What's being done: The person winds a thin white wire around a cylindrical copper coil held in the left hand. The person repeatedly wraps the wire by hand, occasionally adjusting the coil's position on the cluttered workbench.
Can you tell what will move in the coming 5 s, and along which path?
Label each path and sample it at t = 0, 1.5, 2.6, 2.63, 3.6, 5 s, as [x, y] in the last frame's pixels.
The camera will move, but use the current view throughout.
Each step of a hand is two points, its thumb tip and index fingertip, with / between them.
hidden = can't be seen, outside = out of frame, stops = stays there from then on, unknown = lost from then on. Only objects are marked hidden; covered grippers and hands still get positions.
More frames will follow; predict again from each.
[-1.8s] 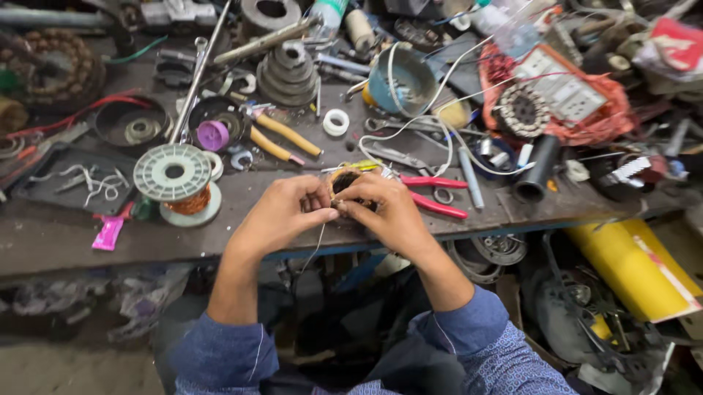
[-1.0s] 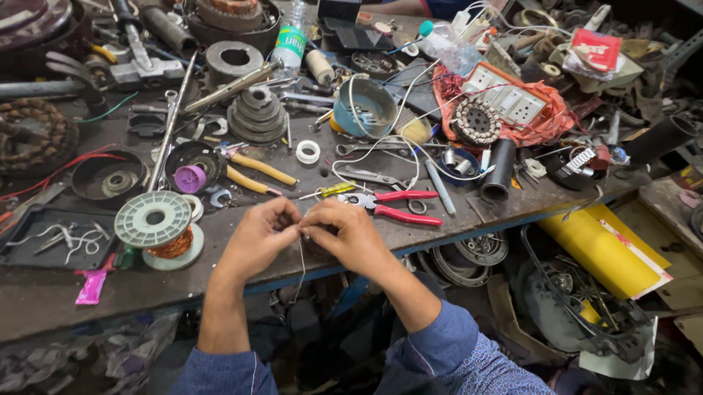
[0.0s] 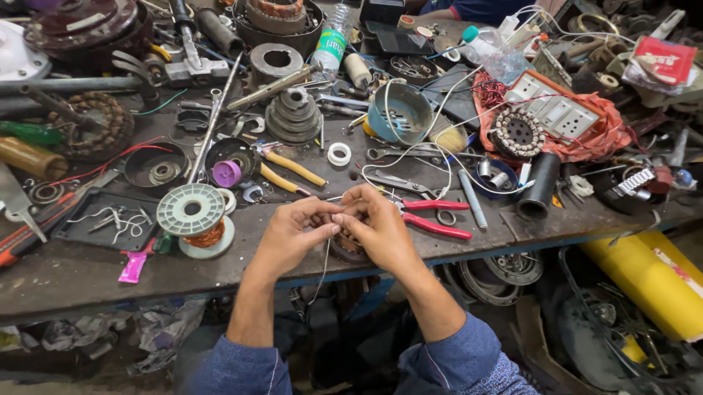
left hand: [337, 228]/[340, 214] [332, 238]/[323, 232] [328, 224]/[332, 210] [328, 224]/[333, 209] [325, 222]/[327, 213] [324, 221]/[325, 215]
right hand: [338, 217]/[343, 204] [338, 223]/[336, 217] [335, 222]/[337, 206] [335, 222]/[337, 207] [337, 224]/[339, 218] [335, 224]/[334, 222]

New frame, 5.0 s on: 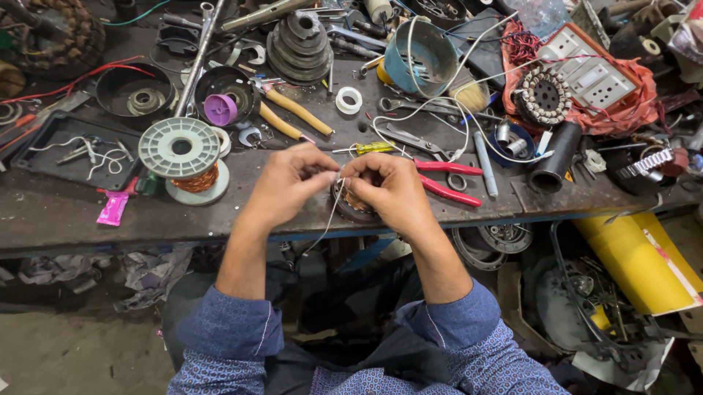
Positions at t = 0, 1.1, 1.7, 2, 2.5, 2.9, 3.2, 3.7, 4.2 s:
right hand: [347, 180]/[345, 178] [351, 179]/[351, 163] [349, 180]/[356, 171] [351, 179]/[368, 176] [351, 183]/[349, 175] [351, 181]/[348, 179] [352, 178]/[349, 178] [354, 181]/[346, 172] [354, 179]/[354, 173]

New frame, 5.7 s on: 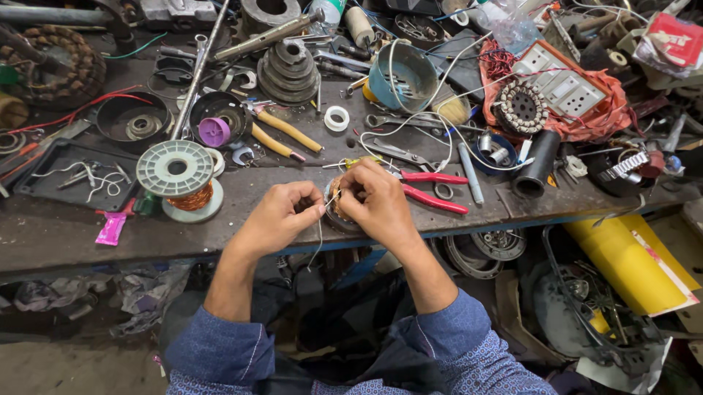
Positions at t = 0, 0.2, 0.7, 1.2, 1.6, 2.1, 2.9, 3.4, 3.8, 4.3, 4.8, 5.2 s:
cylindrical copper stator coil: [346, 206] [348, 205] [348, 214] [367, 186] [371, 187] [366, 192] [365, 187] [367, 189] stops
thin white wire: [321, 230] [320, 234] [320, 238] [320, 188] [361, 195] [360, 199] [285, 233] [345, 222] [354, 229] [353, 246] [411, 216] [410, 219]
left hand: [322, 210]/[317, 210] [325, 207]/[316, 208] [321, 210]/[318, 208] [311, 185]/[308, 180] [360, 195]/[367, 196] [352, 204]/[355, 189] [70, 188]/[76, 193] [335, 190]/[327, 184] [349, 232]/[335, 217] [356, 202]/[356, 201] [365, 205]/[363, 196] [355, 199]/[352, 195]
right hand: [345, 190]/[348, 185] [348, 186]/[345, 178] [327, 206]/[332, 191] [361, 199]/[368, 198] [356, 204]/[373, 203] [353, 209]/[365, 196] [357, 201]/[369, 196] [360, 205]/[370, 199] [358, 208]/[372, 203] [367, 209]/[376, 200] [421, 222]/[392, 191] [429, 222]/[395, 190]

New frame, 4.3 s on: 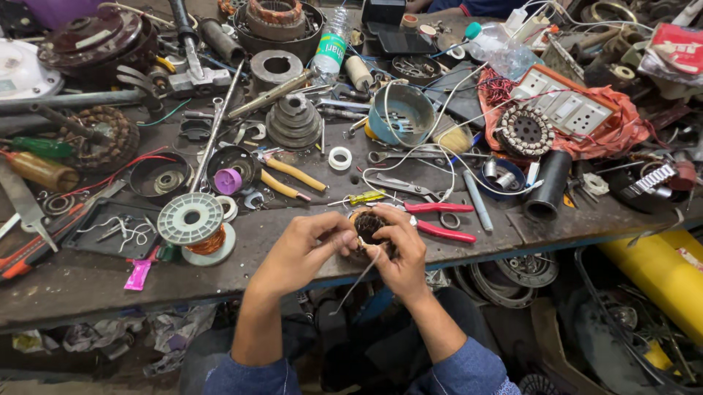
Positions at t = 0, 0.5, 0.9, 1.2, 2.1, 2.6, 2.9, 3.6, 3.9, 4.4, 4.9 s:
cylindrical copper stator coil: [370, 229] [370, 230] [370, 229] [369, 232] [370, 234] [373, 226] [377, 217] [371, 216] stops
thin white wire: [356, 283] [411, 249] [411, 253] [419, 245] [430, 256] [432, 266] [431, 286] [459, 266] [413, 297] [378, 317] [382, 311]
left hand: [354, 240]/[355, 238] [364, 241]/[362, 232] [355, 236]/[352, 232] [358, 239]/[360, 229] [375, 263]/[347, 187] [388, 259]/[366, 185] [403, 232]/[367, 186] [412, 265]/[405, 247] [372, 231]/[362, 204] [401, 283]/[398, 271] [397, 255]/[393, 253]
right hand: [367, 246]/[378, 235] [419, 256]/[393, 224] [428, 255]/[397, 224] [456, 234]/[406, 221] [462, 236]/[413, 229] [462, 244]/[439, 255] [480, 282]/[466, 296] [574, 247]/[548, 259] [489, 270]/[468, 275] [402, 280]/[401, 298] [414, 278]/[407, 268]

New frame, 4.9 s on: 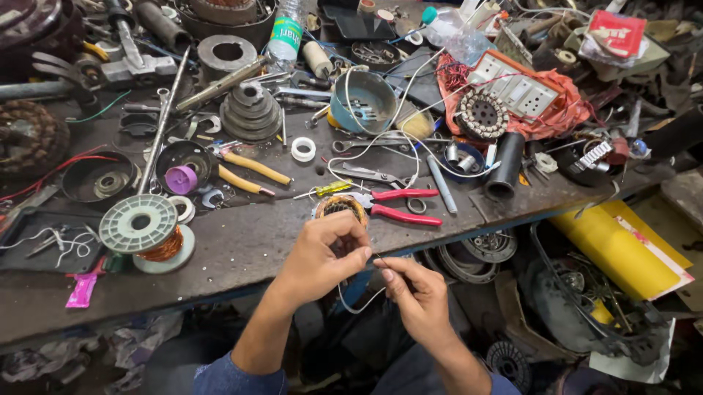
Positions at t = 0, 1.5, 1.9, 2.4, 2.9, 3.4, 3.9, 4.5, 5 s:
thin white wire: [354, 311] [337, 294] [339, 292] [342, 277] [343, 269] [341, 260] [341, 264] [340, 270] [348, 264]
left hand: [367, 253]/[362, 250] [346, 242]/[339, 231] [345, 242]/[340, 231] [350, 236]/[342, 229] [349, 225]/[335, 222] [349, 222]/[344, 218] [351, 220]/[351, 216] [360, 212]/[357, 207] [350, 237]/[341, 229]
right hand: [385, 273]/[377, 263] [362, 266]/[372, 270] [362, 264]/[370, 267] [353, 257]/[355, 251] [353, 250]/[354, 239] [353, 260]/[351, 243] [354, 259]/[352, 243] [359, 228]/[358, 219] [359, 194]/[358, 191]

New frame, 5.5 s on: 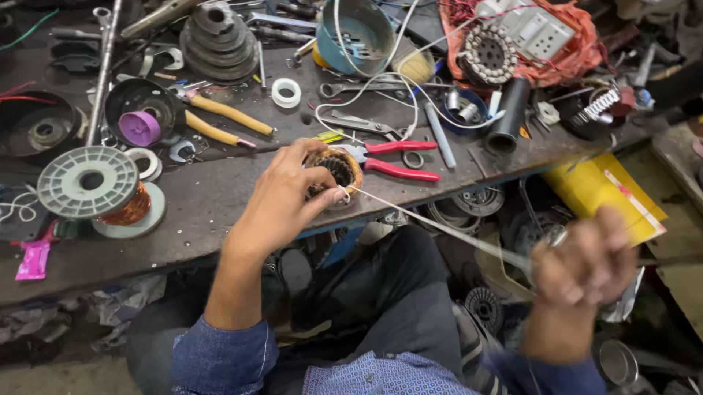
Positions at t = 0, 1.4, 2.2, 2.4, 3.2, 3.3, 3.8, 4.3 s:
thin white wire: [439, 226] [393, 257] [370, 259] [366, 250] [353, 253] [346, 258] [352, 261] [351, 261]
left hand: [341, 196]/[330, 188] [338, 221]/[341, 211] [360, 214]/[356, 205] [357, 210]/[353, 204] [348, 197]/[340, 190] [349, 196]/[339, 190] [349, 196]/[337, 190] [350, 200]/[342, 180]
right hand: [628, 243]/[621, 252] [477, 236]/[476, 226] [391, 228]/[394, 224] [388, 222]/[393, 219] [381, 226]/[386, 228] [378, 226]/[384, 227] [386, 222]/[391, 224] [398, 221]/[403, 224]

